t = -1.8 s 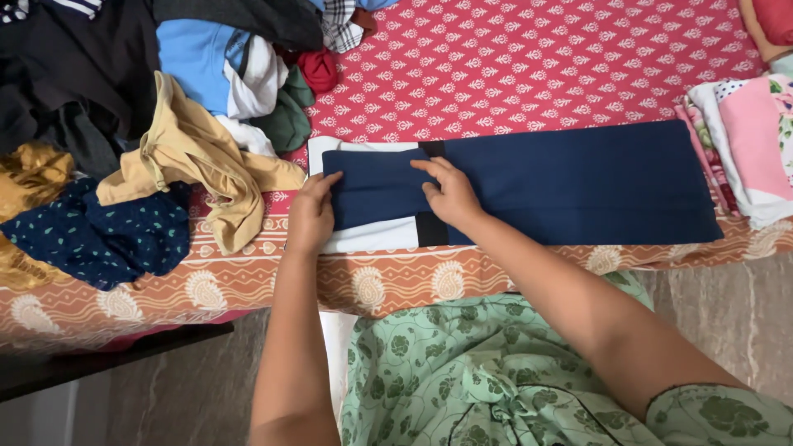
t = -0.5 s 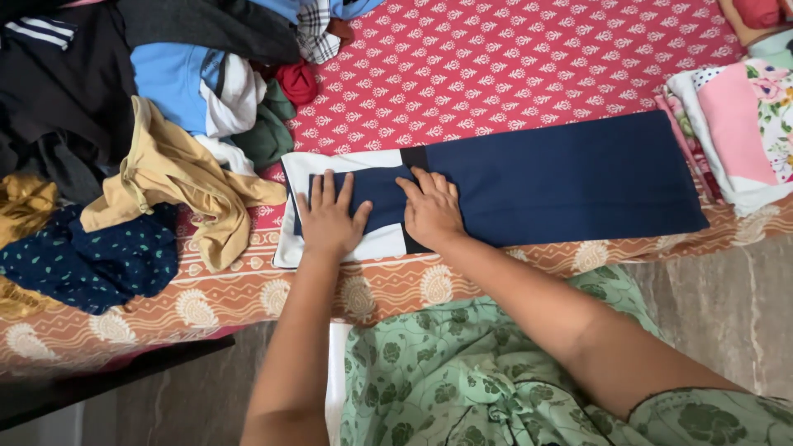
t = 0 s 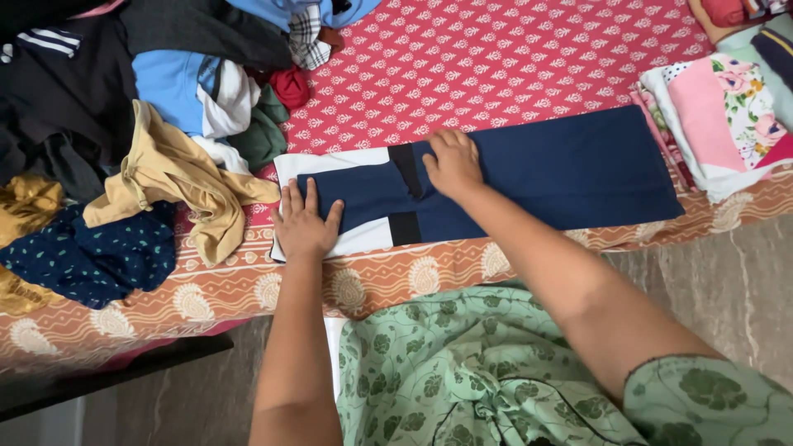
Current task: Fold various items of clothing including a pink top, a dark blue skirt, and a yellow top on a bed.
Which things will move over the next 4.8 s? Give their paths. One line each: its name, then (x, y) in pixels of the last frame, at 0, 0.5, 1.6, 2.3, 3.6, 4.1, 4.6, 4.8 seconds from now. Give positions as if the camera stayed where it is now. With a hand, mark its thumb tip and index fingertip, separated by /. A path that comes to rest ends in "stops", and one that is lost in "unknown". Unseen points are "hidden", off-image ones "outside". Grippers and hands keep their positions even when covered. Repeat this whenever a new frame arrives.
navy and white shirt: (477, 186) (472, 189) (451, 183) (352, 197) (468, 195) (471, 197) stops
left hand: (341, 203)/(307, 179) (337, 206)/(301, 180) (405, 216)/(386, 185) (249, 197)/(285, 194) (409, 210)/(395, 182) (406, 233)/(391, 181) (406, 220)/(386, 176) (403, 196)/(391, 178)
right hand: (424, 158)/(425, 139) (452, 157)/(457, 133) (617, 150)/(632, 139) (363, 185)/(367, 159) (539, 179)/(562, 158) (500, 183)/(517, 152) (495, 187)/(516, 155) (495, 188)/(516, 157)

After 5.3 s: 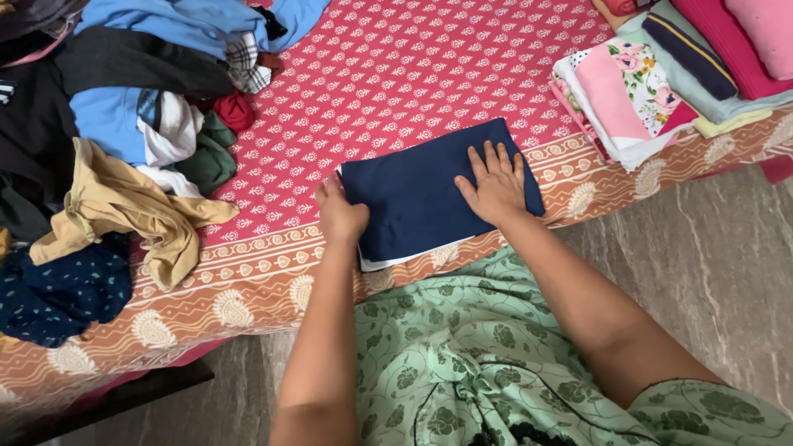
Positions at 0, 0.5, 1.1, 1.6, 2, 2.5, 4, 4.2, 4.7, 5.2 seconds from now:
navy and white shirt: (436, 195) (439, 190) (438, 189) (384, 197) (372, 213) (382, 211) (448, 192) stops
left hand: (360, 206)/(331, 171) (407, 207)/(373, 177) (404, 208)/(369, 179) (333, 190)/(354, 201) (349, 193)/(350, 186) (340, 200)/(333, 201) (441, 207)/(431, 177) (442, 212)/(431, 181) (414, 196)/(380, 199) (409, 201)/(396, 197)
right hand: (457, 179)/(472, 146) (468, 174)/(481, 141) (503, 171)/(507, 166) (357, 232)/(359, 206) (374, 199)/(377, 169) (398, 185)/(408, 160) (445, 200)/(470, 162) (448, 204)/(471, 166) (494, 200)/(504, 192) (479, 202)/(480, 191)

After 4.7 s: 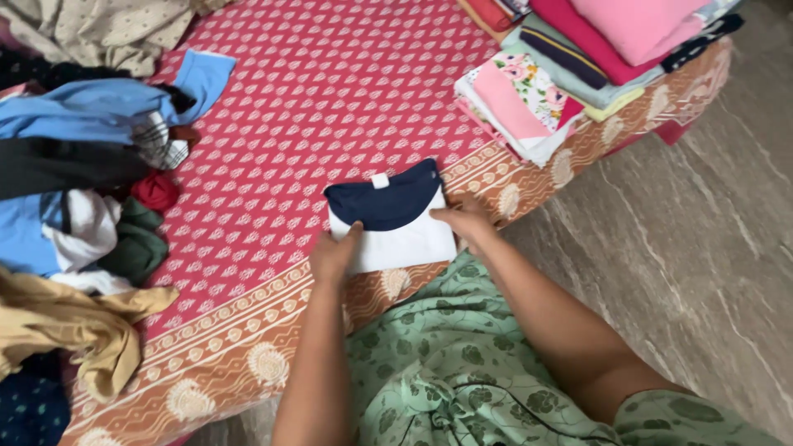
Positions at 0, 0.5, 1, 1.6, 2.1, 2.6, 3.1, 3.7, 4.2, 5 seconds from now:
navy and white shirt: (388, 221) (385, 219) (428, 181) (589, 92) outside outside outside outside outside hidden
pale yellow camisole top: (64, 325) (64, 325) (64, 325) (64, 325) (64, 325) (64, 325) (64, 325) (64, 325) (64, 325) (110, 308)
left hand: (358, 225)/(328, 235) (354, 230)/(343, 229) (385, 186)/(375, 176) (526, 82)/(526, 72) outside outside outside outside (374, 124)/(372, 114) (158, 284)/(95, 308)
right hand: (434, 211)/(442, 200) (419, 216)/(419, 205) (456, 178)/(439, 181) (600, 116)/(573, 111) (751, 5)/outside outside outside outside (427, 55)/(435, 36) (331, 250)/(328, 203)

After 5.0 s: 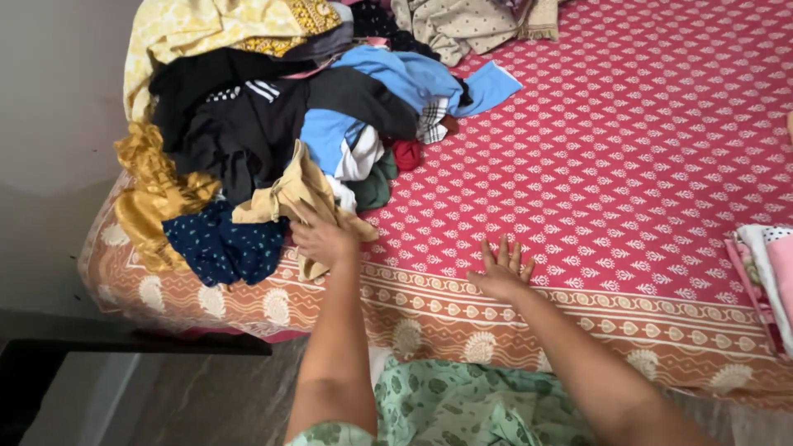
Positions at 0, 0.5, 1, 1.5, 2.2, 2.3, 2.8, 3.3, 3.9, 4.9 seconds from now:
pale yellow camisole top: (301, 204) (494, 283) (496, 289) (494, 296) (469, 283) (475, 285) (533, 295) (574, 217) (560, 280) (518, 285)
left hand: (344, 213)/(305, 203) (498, 327)/(503, 297) (468, 261)/(463, 265) (406, 216)/(403, 212) (425, 296)/(415, 297) (415, 287)/(417, 282) (409, 254)/(411, 233) (422, 195)/(423, 177) (418, 239)/(423, 217) (422, 247)/(410, 244)
right hand: (465, 276)/(487, 238) (567, 239)/(530, 237) (548, 269)/(543, 248) (564, 289)/(572, 273) (536, 254)/(537, 254) (556, 244)/(552, 241) (674, 248)/(669, 229) (719, 214)/(733, 176) (722, 264)/(728, 238) (618, 265)/(630, 263)

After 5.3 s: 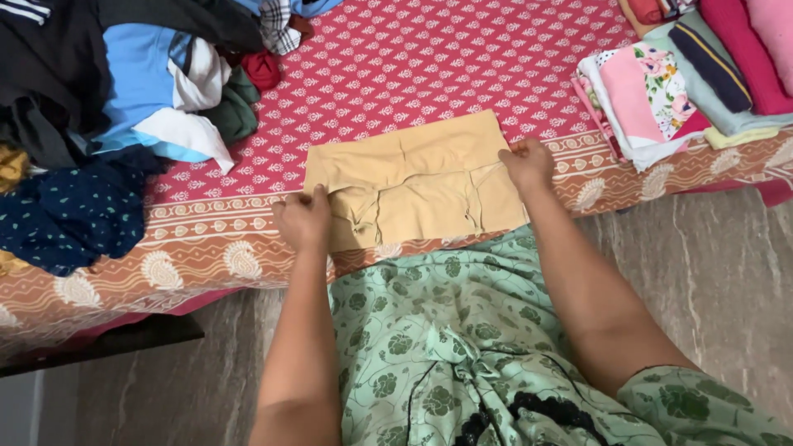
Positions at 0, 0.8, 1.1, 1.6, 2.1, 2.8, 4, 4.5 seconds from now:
pale yellow camisole top: (414, 183) (413, 186) (411, 188) (405, 193) (379, 206) (347, 203) (411, 125) (465, 187)
left hand: (322, 187)/(306, 201) (327, 202)/(327, 196) (323, 211)/(324, 205) (314, 204)/(286, 199) (323, 208)/(311, 210) (318, 186)/(310, 204) (352, 167)/(359, 149) (407, 196)/(375, 185)
right hand: (498, 153)/(512, 153) (503, 155)/(509, 155) (505, 170)/(517, 168) (501, 166)/(508, 156) (423, 177)/(421, 128) (395, 177)/(406, 163) (465, 151)/(454, 137) (492, 180)/(498, 182)

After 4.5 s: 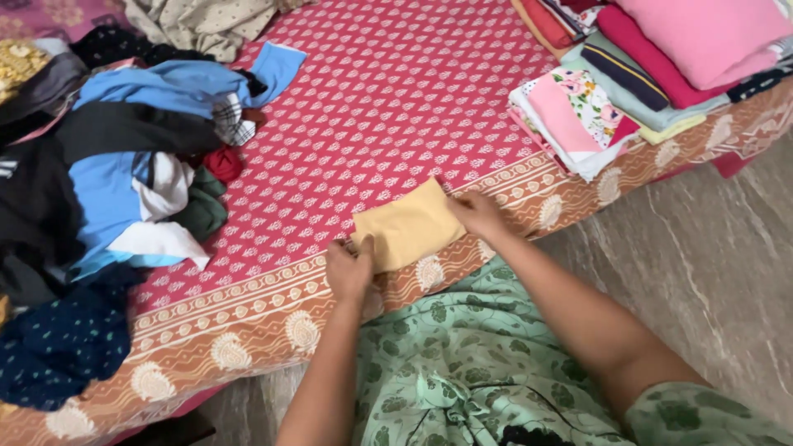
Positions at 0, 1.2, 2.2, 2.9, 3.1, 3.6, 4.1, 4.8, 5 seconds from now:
pale yellow camisole top: (409, 227) (599, 86) (595, 82) (584, 94) stops
dark blue speckled garment: (62, 341) (62, 341) (62, 341) (62, 341) (62, 341) (49, 377) (315, 249) (409, 210) (418, 210)
left hand: (373, 243)/(342, 240) (546, 79)/(543, 62) (563, 116)/(538, 121) (408, 204)/(397, 201) (299, 246)/(275, 249) (156, 324)/(128, 336) (390, 250)/(382, 242) (376, 235)/(367, 233) (417, 253)/(373, 237)
right hand: (448, 204)/(455, 203) (585, 139)/(596, 144) (598, 135)/(628, 132) (491, 156)/(503, 137) (413, 211)/(409, 202) (371, 275)/(356, 257) (378, 200)/(373, 207) (456, 119)/(440, 120) (444, 121)/(452, 124)

